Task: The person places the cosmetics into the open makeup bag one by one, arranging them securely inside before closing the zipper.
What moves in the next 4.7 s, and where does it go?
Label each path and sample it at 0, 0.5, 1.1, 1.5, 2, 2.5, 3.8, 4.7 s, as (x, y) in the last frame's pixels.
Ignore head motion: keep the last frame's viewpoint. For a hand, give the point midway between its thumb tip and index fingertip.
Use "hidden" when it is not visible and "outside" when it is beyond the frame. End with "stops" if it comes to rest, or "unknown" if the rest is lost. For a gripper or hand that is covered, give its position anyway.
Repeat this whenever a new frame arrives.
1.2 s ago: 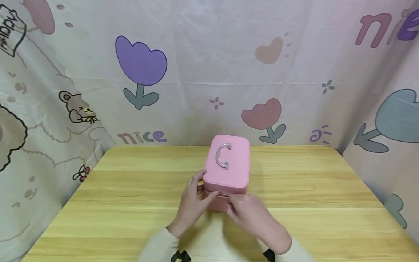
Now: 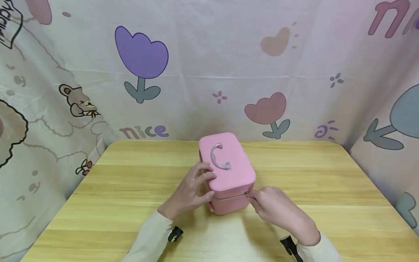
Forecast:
pink makeup case with silver handle: (227, 171) (228, 171) (227, 170) (227, 169) (225, 170) (224, 172) (224, 172) (217, 174)
left hand: (211, 185) (210, 186) (210, 185) (213, 183) (214, 187) (216, 188) (198, 167) (199, 174)
right hand: (248, 205) (237, 207) (234, 208) (233, 209) (231, 212) (229, 215) (234, 216) (256, 202)

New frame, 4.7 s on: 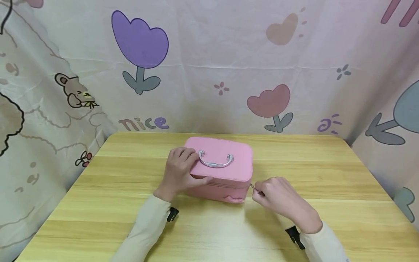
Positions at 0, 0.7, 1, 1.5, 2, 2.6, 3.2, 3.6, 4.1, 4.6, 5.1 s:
pink makeup case with silver handle: (219, 169) (218, 170) (219, 170) (219, 170) (219, 171) (220, 173) (224, 175) (225, 177) stops
left hand: (200, 169) (202, 171) (204, 172) (207, 174) (202, 174) (183, 168) (187, 176) (190, 180) (196, 183) (194, 183) (202, 183)
right hand: (258, 197) (245, 201) (233, 201) (217, 202) (220, 204) (232, 201) (239, 206) (229, 211) (216, 219) (224, 217) (242, 217)

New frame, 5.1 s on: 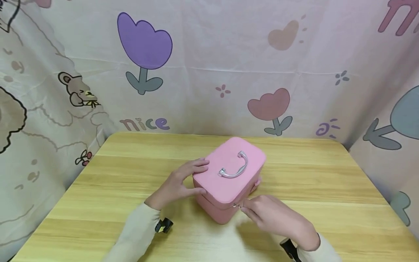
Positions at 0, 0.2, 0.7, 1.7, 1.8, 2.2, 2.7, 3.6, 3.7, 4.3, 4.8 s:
left hand: (202, 183) (204, 183) (206, 185) (207, 188) (207, 188) (211, 188) (208, 175) (209, 176) (209, 176) (211, 177) (213, 179)
right hand: (243, 217) (241, 220) (226, 227) (241, 228) (246, 225) (263, 211) (268, 204) (258, 214) (256, 215) (244, 225) (235, 228)

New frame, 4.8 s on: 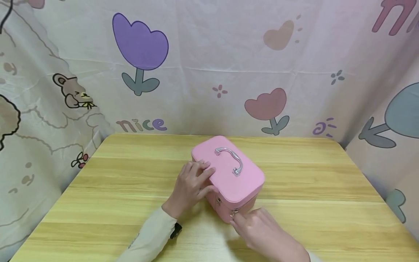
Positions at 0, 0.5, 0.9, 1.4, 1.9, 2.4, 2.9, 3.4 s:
pink makeup case with silver handle: (228, 178) (228, 177) (228, 177) (228, 177) (228, 178) (232, 179) (228, 190) (226, 181)
left hand: (211, 180) (212, 181) (211, 181) (212, 180) (216, 180) (207, 171) (207, 171) (184, 160)
right hand: (233, 229) (223, 221) (215, 214) (224, 220) (263, 173) (252, 172) (250, 175) (246, 177)

